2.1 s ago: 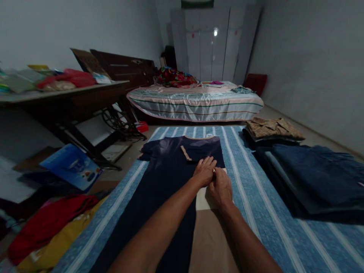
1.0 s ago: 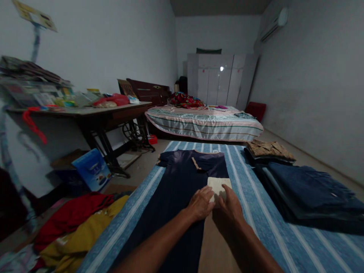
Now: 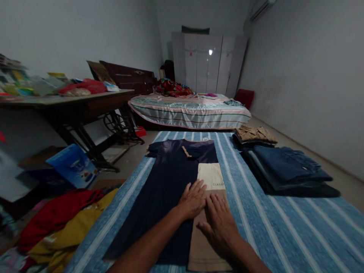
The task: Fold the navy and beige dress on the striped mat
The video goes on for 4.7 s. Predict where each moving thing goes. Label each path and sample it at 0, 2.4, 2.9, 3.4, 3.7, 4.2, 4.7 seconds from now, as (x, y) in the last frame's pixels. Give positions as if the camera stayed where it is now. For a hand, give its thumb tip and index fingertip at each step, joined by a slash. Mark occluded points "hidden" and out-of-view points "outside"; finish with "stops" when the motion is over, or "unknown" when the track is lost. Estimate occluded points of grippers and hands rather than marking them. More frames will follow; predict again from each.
left hand: (205, 199)/(207, 187) (222, 177)/(216, 168) (220, 187)/(214, 175) (216, 194)/(211, 182) (214, 197)/(210, 183) (211, 208)/(207, 192) (197, 191)/(195, 181)

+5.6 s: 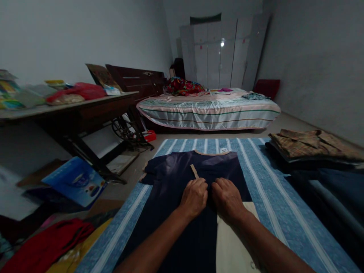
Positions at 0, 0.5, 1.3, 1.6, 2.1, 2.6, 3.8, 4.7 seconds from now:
left hand: (205, 191)/(208, 190) (204, 178)/(207, 179) (199, 171)/(199, 165) (196, 165)/(196, 164) (195, 163)/(195, 163) (215, 166)/(218, 163) (222, 181)/(225, 168) (222, 190)/(210, 169)
right hand: (214, 190)/(213, 192) (214, 193)/(213, 197) (215, 194)/(212, 199) (213, 193)/(208, 193) (214, 192)/(213, 197) (212, 195)/(212, 199) (221, 176)/(217, 178) (209, 168)/(209, 162)

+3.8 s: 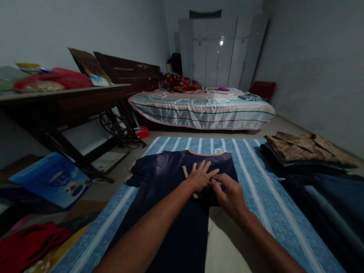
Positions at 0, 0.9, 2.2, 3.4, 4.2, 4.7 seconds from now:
left hand: (215, 184)/(219, 170) (215, 194)/(203, 171) (210, 200)/(194, 173) (210, 171)/(207, 163) (204, 170)/(209, 165) (212, 169)/(206, 162)
right hand: (214, 181)/(210, 183) (202, 170)/(203, 163) (191, 177)/(196, 165) (193, 185)/(201, 164) unknown

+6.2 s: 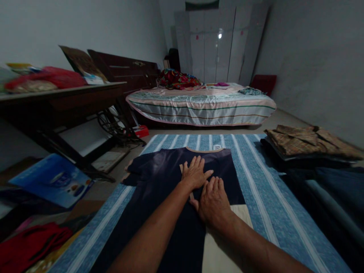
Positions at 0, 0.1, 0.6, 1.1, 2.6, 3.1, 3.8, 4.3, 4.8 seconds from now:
left hand: (212, 170)/(204, 160) (212, 170)/(204, 160) (212, 171)/(203, 160) (222, 169)/(219, 159) unknown

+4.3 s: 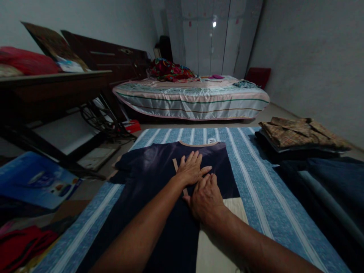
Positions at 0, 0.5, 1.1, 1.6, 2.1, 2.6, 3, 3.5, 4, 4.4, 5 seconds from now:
navy and beige dress: (171, 217) (171, 217) (171, 217) (171, 217) (171, 217) (171, 217) (171, 217) (167, 225) (168, 232) stops
left hand: (210, 167)/(202, 156) (200, 166)/(189, 155) (212, 163)/(209, 154) (201, 164)/(196, 154) (196, 168)/(190, 157) (199, 174)/(193, 163) (200, 176)/(194, 165) (203, 187)/(198, 169) (208, 186)/(192, 168) (211, 190)/(192, 168) (211, 188)/(189, 169)
right hand: (184, 197)/(200, 179) (184, 198)/(198, 179) (185, 198)/(199, 179) (186, 198)/(199, 180) (185, 198)/(199, 179) (188, 201)/(190, 190) (184, 203)/(182, 201) (200, 174)/(197, 176) (201, 174)/(197, 170) (195, 167)/(195, 159) (193, 168)/(194, 157)

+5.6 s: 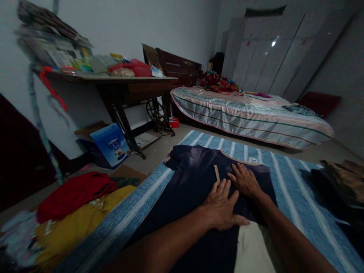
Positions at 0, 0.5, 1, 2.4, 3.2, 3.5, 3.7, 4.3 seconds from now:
right hand: (229, 176)/(230, 169) (220, 174)/(215, 169) (214, 173)/(213, 166) (216, 170)/(216, 162) (213, 159)/(218, 152) (220, 159)/(219, 157) (227, 176)/(222, 172) (223, 176)/(220, 167)

